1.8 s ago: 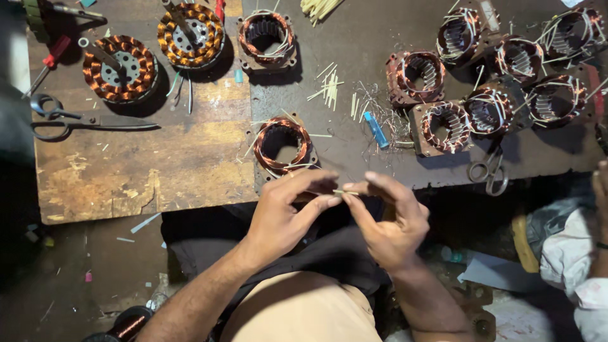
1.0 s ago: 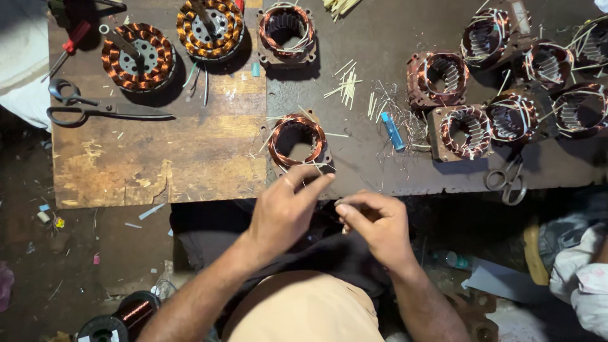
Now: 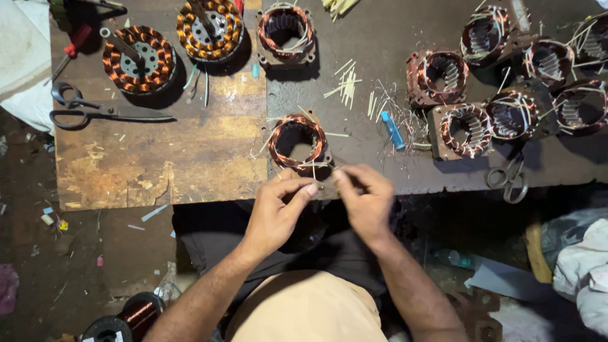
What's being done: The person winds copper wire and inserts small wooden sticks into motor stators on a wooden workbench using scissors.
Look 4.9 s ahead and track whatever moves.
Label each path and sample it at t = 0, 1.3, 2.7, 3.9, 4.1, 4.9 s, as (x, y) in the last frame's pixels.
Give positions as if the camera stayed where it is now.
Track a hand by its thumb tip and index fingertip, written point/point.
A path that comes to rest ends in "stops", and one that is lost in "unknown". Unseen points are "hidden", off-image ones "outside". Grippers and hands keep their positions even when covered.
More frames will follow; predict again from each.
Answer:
left hand: (314, 189)/(316, 184) (302, 175)/(301, 166) (273, 169)/(270, 163) (286, 165)/(267, 177) (285, 166)/(286, 154) (283, 176)/(301, 159)
right hand: (333, 178)/(334, 177) (327, 170)/(319, 168) (309, 166)/(307, 156) (312, 172)/(305, 158) (315, 172)/(307, 156) (328, 177)/(316, 161)

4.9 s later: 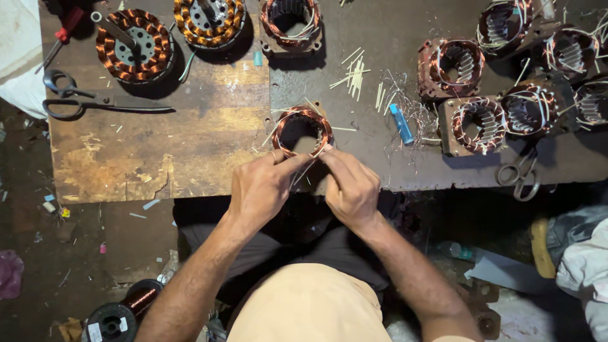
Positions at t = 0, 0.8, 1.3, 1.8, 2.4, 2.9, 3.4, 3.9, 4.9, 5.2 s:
copper-wound stator with square metal frame: (302, 135) (306, 134) (306, 135) (306, 136) (305, 135) (307, 135) (318, 159) stops
left hand: (289, 169)/(309, 151) (290, 170)/(293, 159) (300, 173)/(302, 163) (316, 167)/(315, 160) (301, 163)/(304, 148) (251, 121)/(245, 101) (266, 174)/(261, 154) (314, 187)/(317, 176) (299, 173)/(315, 150) (293, 174)/(307, 152)
right hand: (336, 170)/(324, 154) (331, 168)/(324, 157) (334, 163)/(342, 150) (325, 163)/(324, 145) (331, 158)/(327, 138) (330, 194)/(343, 168) (360, 163)/(388, 128) (331, 189)/(333, 180) (323, 186)/(325, 178) (322, 185)/(325, 177)

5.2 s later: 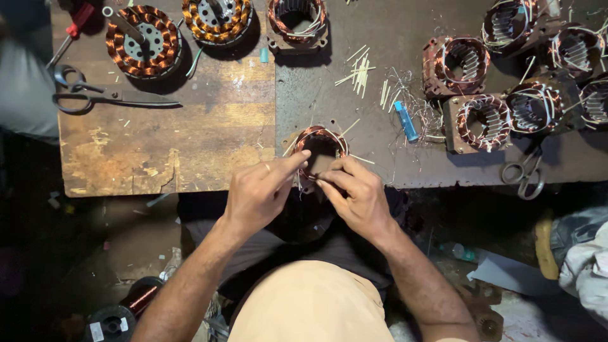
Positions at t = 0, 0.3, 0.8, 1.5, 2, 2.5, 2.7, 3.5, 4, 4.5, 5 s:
left hand: (291, 173)/(306, 151) (302, 180)/(312, 162) (304, 184)/(317, 176) (298, 181)/(313, 177) (280, 146)/(284, 132) (306, 186)/(309, 172) (312, 182)/(314, 174) (324, 187)/(332, 167) (281, 169)/(285, 156) (301, 169)/(282, 177) (297, 172)/(269, 168)
right hand: (321, 184)/(324, 176) (320, 184)/(323, 175) (348, 180)/(333, 168) (342, 182)/(331, 173) (334, 218)/(342, 190) (327, 195)/(332, 182) (327, 191)/(330, 179) (353, 181)/(353, 172) (320, 180)/(321, 172) (327, 183)/(319, 172) (333, 183)/(321, 173)

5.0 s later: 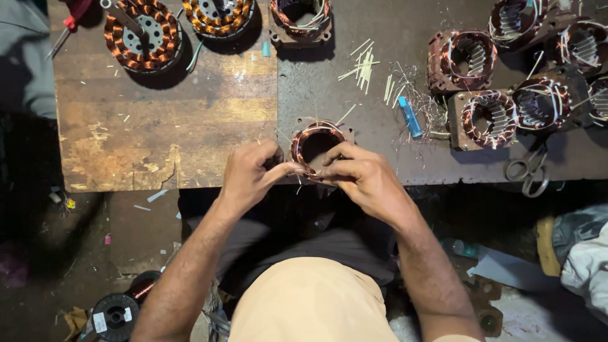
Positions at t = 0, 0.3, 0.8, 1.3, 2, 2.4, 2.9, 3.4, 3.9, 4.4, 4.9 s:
left hand: (300, 168)/(272, 163) (301, 166)/(275, 163) (295, 177)/(314, 167) (294, 178)/(303, 162) (328, 194)/(323, 182) (323, 187)/(322, 180) (319, 184)/(321, 174) (305, 183)/(304, 173) (303, 174)/(305, 155) (299, 181)/(303, 170) (305, 183)/(307, 171)
right hand: (337, 179)/(324, 170) (329, 180)/(322, 160) (334, 176)/(322, 148) (341, 189)/(344, 173) (362, 177)/(363, 170) (354, 168)/(356, 164) (354, 168)/(355, 163) (354, 167)/(356, 163) (355, 177)/(357, 151) (326, 195)/(327, 186) (326, 188)/(333, 181)

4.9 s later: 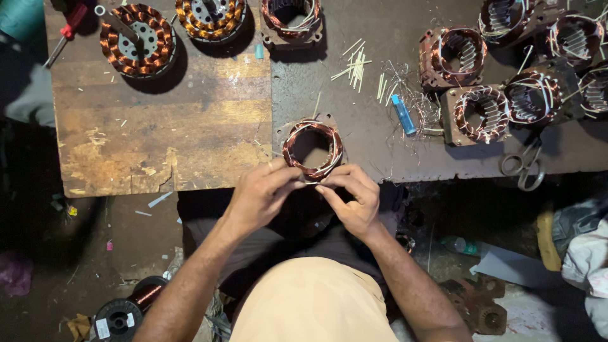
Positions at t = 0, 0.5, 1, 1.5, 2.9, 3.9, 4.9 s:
copper-wound stator with square metal frame: (313, 149) (308, 150) (307, 150) (303, 142) (365, 17) outside outside
left hand: (298, 184)/(300, 171) (318, 179)/(315, 170) (299, 182)/(315, 175) (251, 129)/(249, 123) (275, 139)/(273, 128) (277, 143)/(275, 137) (277, 142)/(276, 137)
right hand: (320, 188)/(327, 180) (331, 186)/(330, 162) (338, 178)/(326, 167) (320, 126)/(337, 103) (387, 8)/(408, 15) (474, 128)/(491, 110) (401, 207)/(406, 206)

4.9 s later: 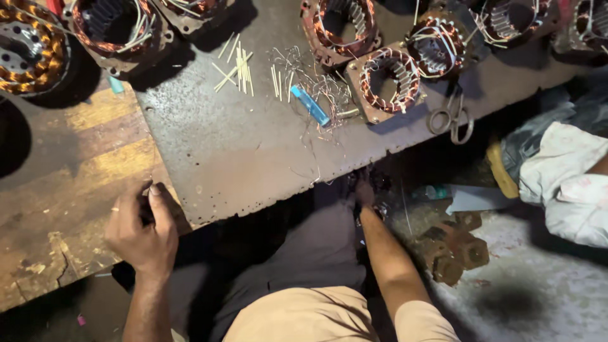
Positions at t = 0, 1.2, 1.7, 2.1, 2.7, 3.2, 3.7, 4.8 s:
copper-wound stator with square metal frame: hidden hidden (375, 202) (253, 161) (207, 182) stops
left hand: (152, 191)/(148, 187) (158, 184)/(153, 177) (152, 174)/(148, 170) (160, 171)/(153, 166) (146, 180)/(115, 167) (239, 221)/(260, 216) (250, 256)/(250, 245) (139, 258)/(118, 241)
right hand: (345, 189)/(350, 185) (335, 183)/(341, 175) (386, 224)/(388, 205) (280, 202)/(276, 174) (261, 217)/(254, 207) (274, 277)/(273, 269) (279, 225)/(274, 218) (260, 218)/(260, 191)

